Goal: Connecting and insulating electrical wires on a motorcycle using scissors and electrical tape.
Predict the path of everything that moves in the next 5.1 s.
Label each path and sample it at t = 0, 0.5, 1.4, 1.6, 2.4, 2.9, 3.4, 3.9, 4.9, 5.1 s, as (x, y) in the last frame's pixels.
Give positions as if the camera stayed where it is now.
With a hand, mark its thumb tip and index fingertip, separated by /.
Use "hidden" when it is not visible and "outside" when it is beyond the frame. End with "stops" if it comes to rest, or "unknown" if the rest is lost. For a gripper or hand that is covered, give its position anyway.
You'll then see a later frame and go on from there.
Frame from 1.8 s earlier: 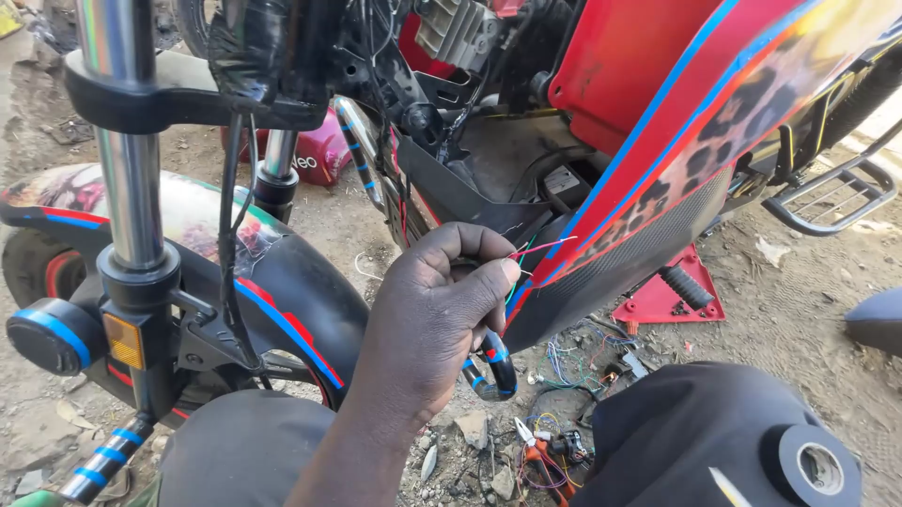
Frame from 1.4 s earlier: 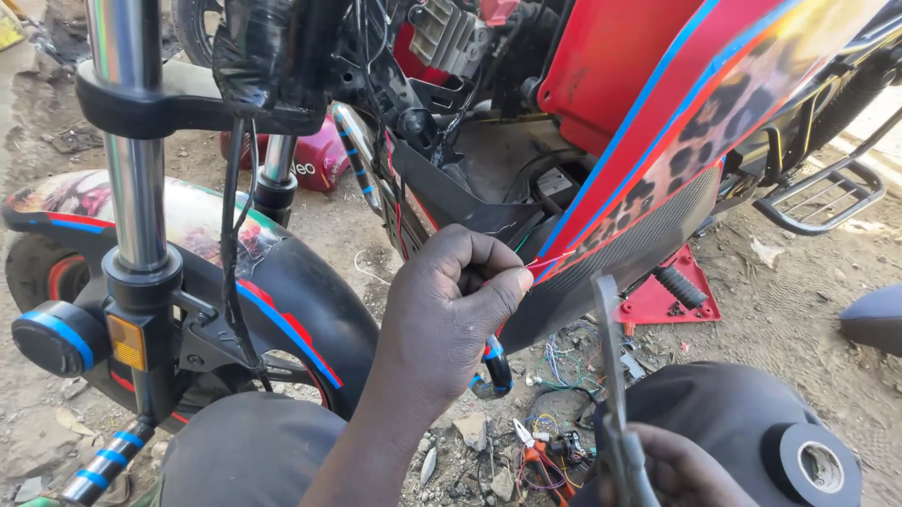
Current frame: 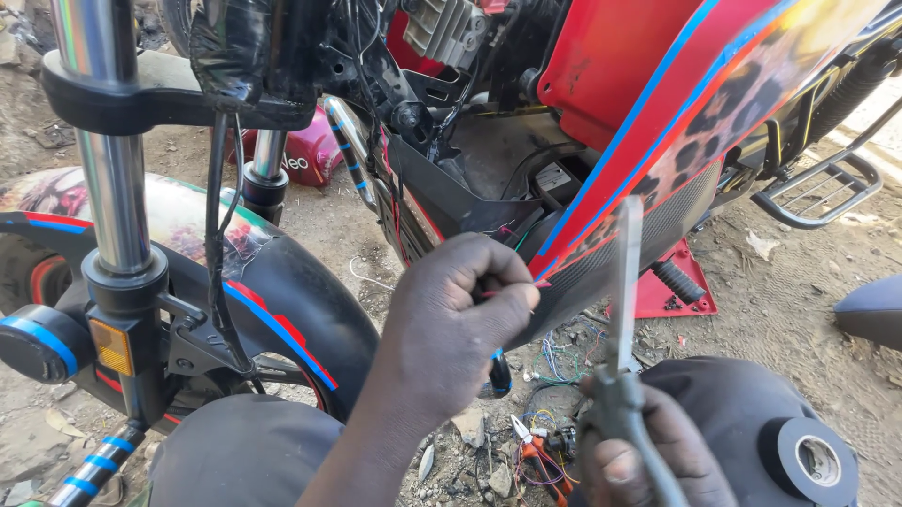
grey-handled scissors: (620, 380) (589, 392) (581, 389) (585, 391) (582, 390) (593, 383) (594, 386) (592, 399) (628, 402) (702, 486)
thin red and green wires: (533, 286) (538, 281) (536, 287) (538, 287) (547, 303) (552, 303) (552, 300) (553, 304) (526, 273) (537, 277)
left hand: (531, 297)/(527, 305) (543, 298)/(533, 284) (528, 296)/(538, 304) (534, 297)/(540, 304) (539, 308)/(535, 325) (540, 308)/(503, 340) (548, 314)/(526, 340) (544, 312)/(528, 337) (523, 287)/(534, 292) (530, 289)/(544, 282)
right hand: (602, 461)/(588, 385) (560, 465)/(587, 395) (560, 472)/(592, 393) (564, 464)/(592, 394) (553, 455)/(588, 383) (581, 453)/(611, 372) (579, 457)/(610, 374) (577, 478)/(592, 394) (690, 433)/(648, 433) (788, 400)/(764, 417)

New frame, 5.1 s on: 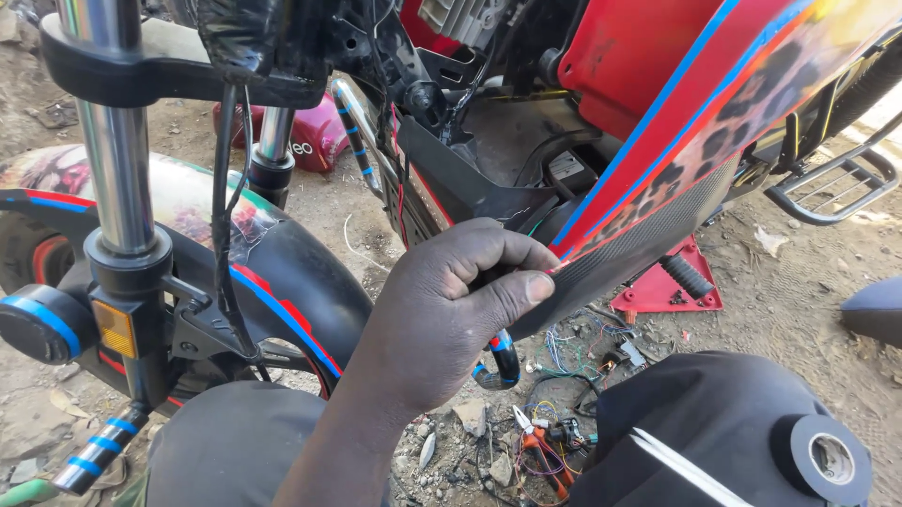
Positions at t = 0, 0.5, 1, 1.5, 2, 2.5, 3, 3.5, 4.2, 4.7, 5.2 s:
grey-handled scissors: (705, 483) outside outside outside outside outside hidden hidden hidden hidden hidden
thin red and green wires: (552, 270) (580, 308) (588, 342) (591, 346) (588, 342) (584, 339) (576, 336) (573, 336) (582, 342) (584, 324) (610, 350)
left hand: (544, 283)/(559, 276) (571, 324)/(605, 279) (580, 356)/(588, 282) (579, 362)/(607, 280) (587, 358)/(588, 352) (584, 350)/(569, 357) (571, 345)/(563, 352) (570, 342)/(549, 353) (549, 345)/(544, 347) (557, 338)/(537, 343) (560, 359)/(561, 359)
right hand: (795, 400)/(770, 416) (716, 476)/(704, 458) (618, 349)/(612, 341) (606, 360)/(596, 339) (611, 352)/(599, 344) (615, 346)/(601, 339) (603, 349)/(593, 331) (603, 339)/(596, 361) (591, 347)/(593, 337) (599, 364)/(594, 318) (602, 360)/(605, 386)

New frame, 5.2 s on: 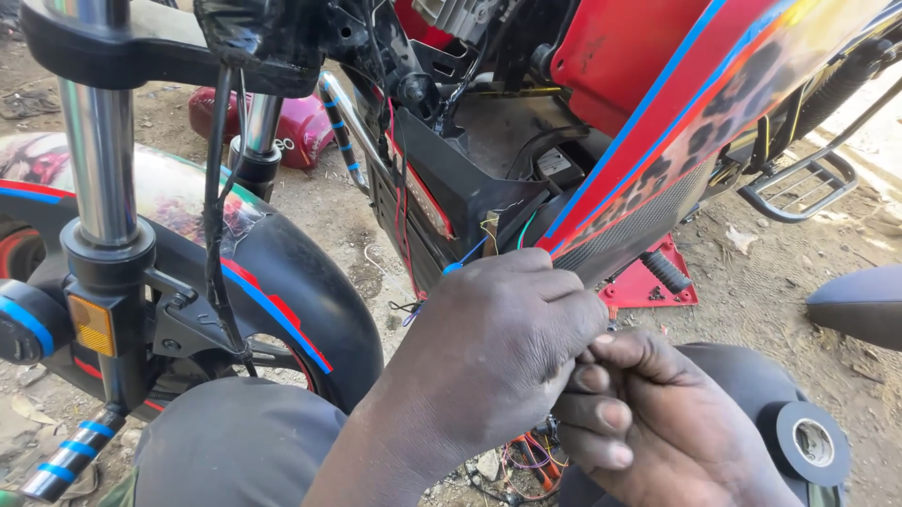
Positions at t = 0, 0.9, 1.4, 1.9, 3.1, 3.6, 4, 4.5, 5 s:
thin red and green wires: (606, 332) (559, 358) (564, 358) (574, 314) (605, 339) (589, 344) (575, 348) (581, 350) (575, 300)
left hand: (559, 342)/(561, 340) (522, 347)/(553, 385) (554, 356)/(526, 391) (541, 335)/(521, 336) (569, 360)/(565, 357) (571, 364)/(558, 364) (552, 356)/(535, 349) (556, 358)/(545, 356) (568, 304)/(571, 306)
right hand: (596, 344)/(599, 369) (584, 356)/(583, 375) (579, 357)/(595, 386) (587, 365)/(588, 312) (604, 361)/(590, 376) (595, 359)/(588, 377) (581, 350)/(587, 340) (610, 350)/(592, 357) (590, 358)/(598, 293)

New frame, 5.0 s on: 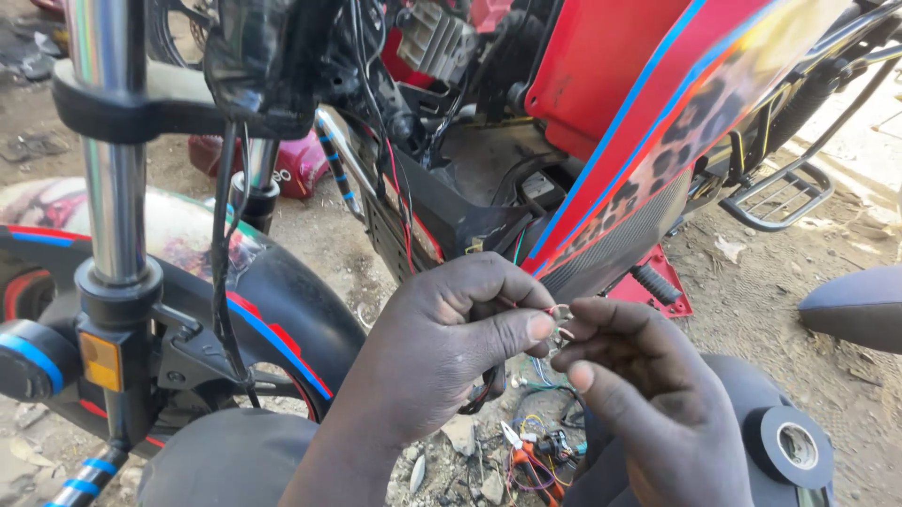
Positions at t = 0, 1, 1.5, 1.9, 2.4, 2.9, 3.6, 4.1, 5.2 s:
thin red and green wires: (555, 318) (518, 328) (458, 416) (467, 412) (468, 406) (462, 418) (461, 422) (488, 423) (467, 441)
left hand: (549, 322)/(552, 324) (494, 328)/(501, 326) (444, 419)/(450, 421) (451, 411)/(461, 409) (456, 417)/(461, 416) (434, 437)/(441, 427) (434, 437)/(425, 424) (477, 450)/(482, 434) (475, 465)/(482, 434)
right hand: (575, 372)/(580, 311) (519, 373)/(515, 294) (466, 438)/(443, 378) (482, 415)/(463, 382) (481, 421)/(460, 406) (484, 396)/(469, 397) (500, 409)/(505, 421) (488, 463)/(502, 468) (486, 428)/(480, 430)

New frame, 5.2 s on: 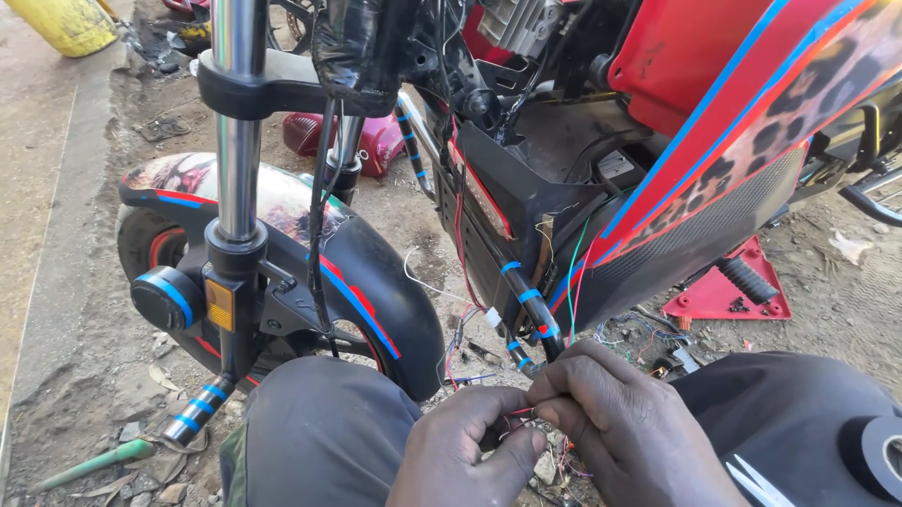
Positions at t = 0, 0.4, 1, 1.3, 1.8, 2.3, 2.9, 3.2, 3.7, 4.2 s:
roll of black electrical tape: (879, 456) (879, 456) (813, 452) (647, 434) (614, 443) (640, 446) (611, 446) (584, 434) (576, 440) (573, 434)
thin red and green wires: (527, 411) (573, 390) (599, 382) (565, 385) (583, 395) (580, 394) (569, 395) (558, 398) (568, 414) (558, 402)
left hand: (534, 435)/(542, 409) (565, 413)/(570, 394) (632, 466)/(650, 453) (613, 443)/(572, 423) (629, 502)/(618, 461) (617, 502)/(621, 450) (622, 503)/(609, 459) (582, 460)/(557, 445) (584, 467)/(566, 470) (580, 489)/(568, 463)
right hand: (547, 400)/(541, 402) (627, 412)/(648, 389) outside/(784, 390) (641, 484)/(644, 397) (654, 430)/(635, 403) (643, 482)/(637, 404) (658, 426)/(608, 403) (636, 449)/(623, 433) (619, 460)/(613, 438) (630, 450)/(613, 428)

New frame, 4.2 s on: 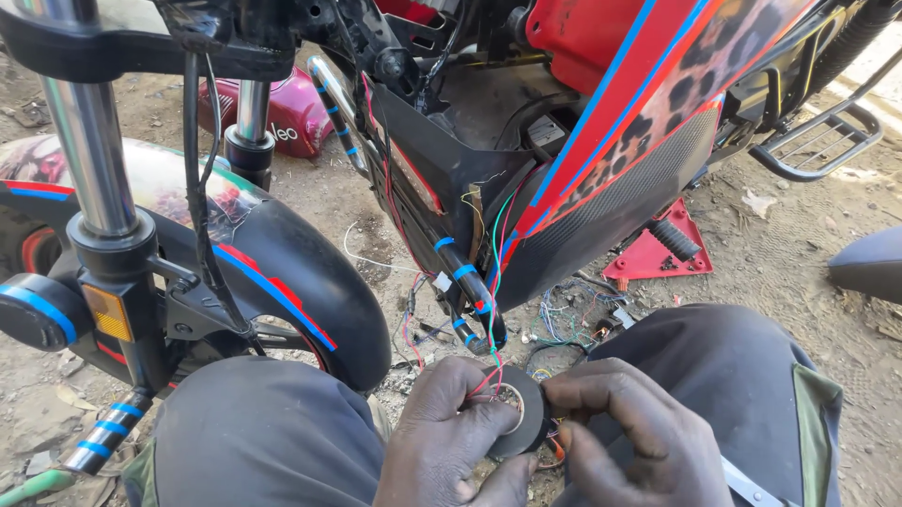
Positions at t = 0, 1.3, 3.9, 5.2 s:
grey-handled scissors: (751, 489) (751, 489) hidden (590, 318)
roll of black electrical tape: (507, 411) (527, 428) (499, 428) (517, 452)
thin red and green wires: (495, 379) (523, 401) (498, 364) (517, 388)
left hand: (520, 464)/(507, 440) (530, 429)/(508, 426) (483, 472)/(471, 423) (527, 485)/(512, 414)
right hand: (565, 419)/(549, 399) (582, 428)/(591, 446) unknown

